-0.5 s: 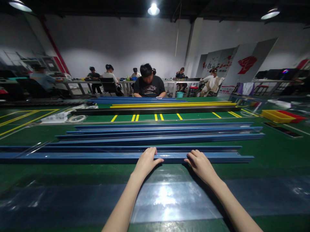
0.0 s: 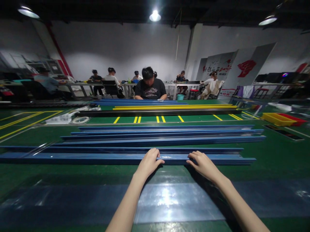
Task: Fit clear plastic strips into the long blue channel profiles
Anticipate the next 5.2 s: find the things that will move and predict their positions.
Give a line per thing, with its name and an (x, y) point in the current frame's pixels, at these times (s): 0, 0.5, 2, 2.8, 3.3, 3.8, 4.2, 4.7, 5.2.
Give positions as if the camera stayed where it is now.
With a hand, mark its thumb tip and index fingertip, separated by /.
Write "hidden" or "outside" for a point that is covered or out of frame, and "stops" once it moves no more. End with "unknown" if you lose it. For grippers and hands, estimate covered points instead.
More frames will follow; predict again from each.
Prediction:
long blue channel profile: (127, 156) (123, 156) (149, 157) (148, 157) stops
left hand: (163, 161)/(159, 160) (157, 160)/(157, 159) (154, 160)/(153, 155) (153, 160)/(152, 157) stops
right hand: (187, 160)/(188, 161) (168, 162)/(167, 159) (188, 157)/(188, 158) stops

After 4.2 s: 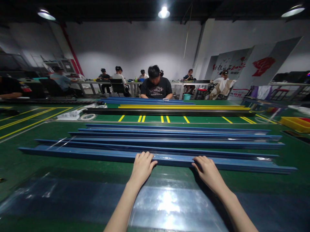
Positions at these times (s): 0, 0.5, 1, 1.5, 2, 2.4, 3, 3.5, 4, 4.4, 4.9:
long blue channel profile: (149, 158) (149, 158) (149, 158) (148, 157) (149, 157) (150, 157) (164, 157) stops
left hand: (156, 161)/(153, 161) (156, 161)/(153, 160) (156, 161)/(153, 160) (156, 161)/(154, 160) (156, 161)/(154, 159) (157, 161)/(155, 158) (164, 159)/(164, 154) stops

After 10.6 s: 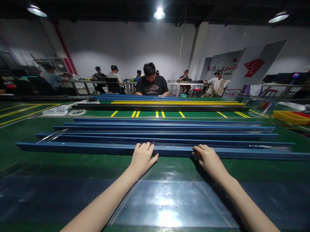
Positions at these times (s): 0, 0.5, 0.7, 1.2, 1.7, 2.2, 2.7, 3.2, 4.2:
long blue channel profile: (161, 150) (161, 150) (161, 149) (161, 150) (158, 149) (156, 149) (159, 149) (183, 151) (191, 152)
right hand: (195, 152)/(193, 154) (195, 152)/(193, 154) (195, 152)/(193, 154) (195, 152)/(193, 153) (187, 153)/(186, 150) (171, 152)/(173, 151) (174, 151)/(175, 152) (198, 152)/(200, 154) (187, 154)/(189, 153)

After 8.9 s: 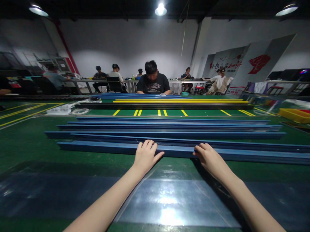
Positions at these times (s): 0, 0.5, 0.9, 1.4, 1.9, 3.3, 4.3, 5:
long blue channel profile: (196, 151) (197, 151) (197, 151) (195, 151) (195, 151) (216, 152) (222, 152) (221, 153)
right hand: (195, 151)/(196, 156) (196, 151)/(198, 154) (195, 152)/(197, 153) (184, 153)/(189, 152) (178, 151)/(178, 152) (187, 155)/(191, 151) (194, 151)/(197, 155) (191, 153)/(196, 157)

